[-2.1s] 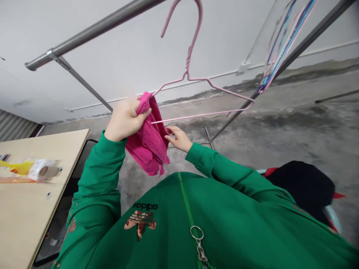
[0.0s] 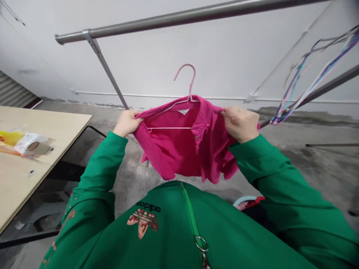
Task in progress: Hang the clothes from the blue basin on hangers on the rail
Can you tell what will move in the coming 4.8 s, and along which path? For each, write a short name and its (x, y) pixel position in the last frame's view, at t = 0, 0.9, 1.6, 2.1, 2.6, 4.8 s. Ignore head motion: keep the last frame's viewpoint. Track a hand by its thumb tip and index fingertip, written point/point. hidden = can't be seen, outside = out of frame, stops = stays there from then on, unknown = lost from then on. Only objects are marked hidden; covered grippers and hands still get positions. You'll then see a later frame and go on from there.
magenta shirt: (185, 142) (193, 133) (185, 139) (176, 138) (168, 142) (125, 99)
pink hanger: (190, 100) (220, 93) (210, 97) (194, 101) (143, 79) hidden
navy jacket: (259, 214) (259, 214) (259, 214) (259, 214) hidden (286, 229)
left hand: (142, 119)/(142, 121) (137, 116)/(141, 112) (157, 109)/(153, 111) (142, 105)/(140, 105) (126, 138)/(129, 134) (172, 169)/(173, 170)
right hand: (223, 112)/(222, 114) (250, 115)/(244, 117) (231, 115)/(224, 117) (220, 136)/(217, 141) (178, 114)/(175, 116) (257, 210)/(265, 211)

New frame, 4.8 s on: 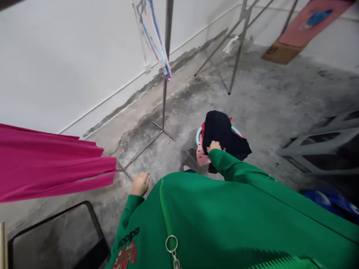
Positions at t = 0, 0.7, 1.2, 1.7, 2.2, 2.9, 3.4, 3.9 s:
navy jacket: (223, 136) hidden hidden (240, 101) (124, 228) (138, 184) (144, 188) (149, 198)
left hand: (149, 177)/(150, 176) (176, 165)/(176, 165) (171, 140)/(174, 138) (114, 133)/(123, 121) (94, 138)/(99, 132) (114, 185)/(116, 176) (93, 176)/(97, 175) (114, 172)/(116, 172)

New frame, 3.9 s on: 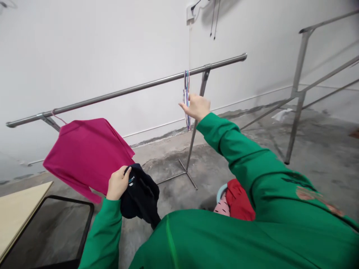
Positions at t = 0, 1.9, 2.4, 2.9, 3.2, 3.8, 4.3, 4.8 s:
navy jacket: (140, 194) (153, 181) (170, 178) (172, 170) (166, 166) (161, 165) (147, 172) (140, 180)
white hanger: (186, 101) (147, 168) (156, 168) (174, 161) (175, 151) (162, 151) (160, 136) (145, 153)
left hand: (130, 168)/(131, 170) (142, 161)/(146, 156) (158, 169)/(153, 155) unknown
right hand: (180, 105)/(188, 101) (146, 164)/(153, 167) (156, 163)/(164, 164) (174, 157)/(181, 158) (172, 147)/(180, 148) (158, 148)/(164, 150) (166, 164)/(166, 164) (162, 162)/(156, 157)

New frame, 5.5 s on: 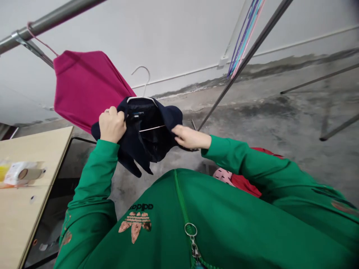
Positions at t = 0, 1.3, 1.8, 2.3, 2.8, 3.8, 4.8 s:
navy jacket: (145, 133) (174, 139) (174, 135) (172, 139) (176, 132) (165, 122) (171, 118)
white hanger: (144, 103) (173, 116) (183, 113) (173, 115) (180, 107) (171, 90) (162, 70)
left hand: (126, 117)/(122, 119) (141, 133)/(137, 121) (134, 118)/(137, 114) (148, 124)/(149, 120) (152, 118)/(151, 119) (126, 105)/(125, 108) (123, 105)/(122, 104)

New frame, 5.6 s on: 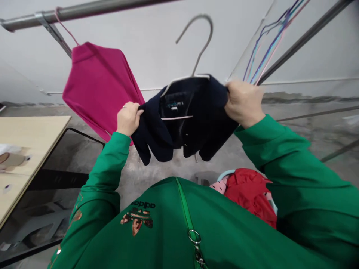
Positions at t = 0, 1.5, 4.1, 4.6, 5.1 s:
navy jacket: (181, 120) (112, 116) (134, 96) stops
white hanger: (190, 82) (113, 46) hidden (111, 39) (111, 39)
red zippered jacket: (251, 193) hidden hidden hidden (204, 162)
left hand: (142, 111)/(140, 109) (116, 183)/(120, 183) (204, 163)/(205, 162) (213, 140)/(215, 139) (171, 99)/(173, 103)
right hand: (222, 94)/(221, 95) (116, 69)/(115, 67) unknown

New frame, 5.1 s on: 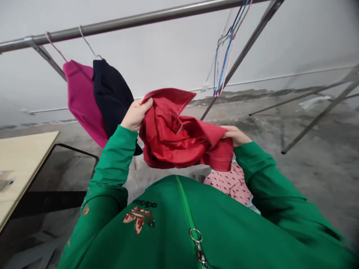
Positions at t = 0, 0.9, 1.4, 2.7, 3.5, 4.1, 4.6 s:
red zippered jacket: (182, 134) (177, 143) (180, 147) (172, 145) (176, 143) (197, 141) (186, 130)
purple hanger: (223, 60) (223, 60) (223, 60) (209, 121) (178, 137) (190, 133) (203, 117)
left hand: (154, 97)/(157, 101) (151, 135)/(151, 131) (163, 133)/(165, 135) (172, 122)/(170, 124) (155, 131)/(160, 124) (178, 136)/(179, 133) (161, 116)/(162, 114)

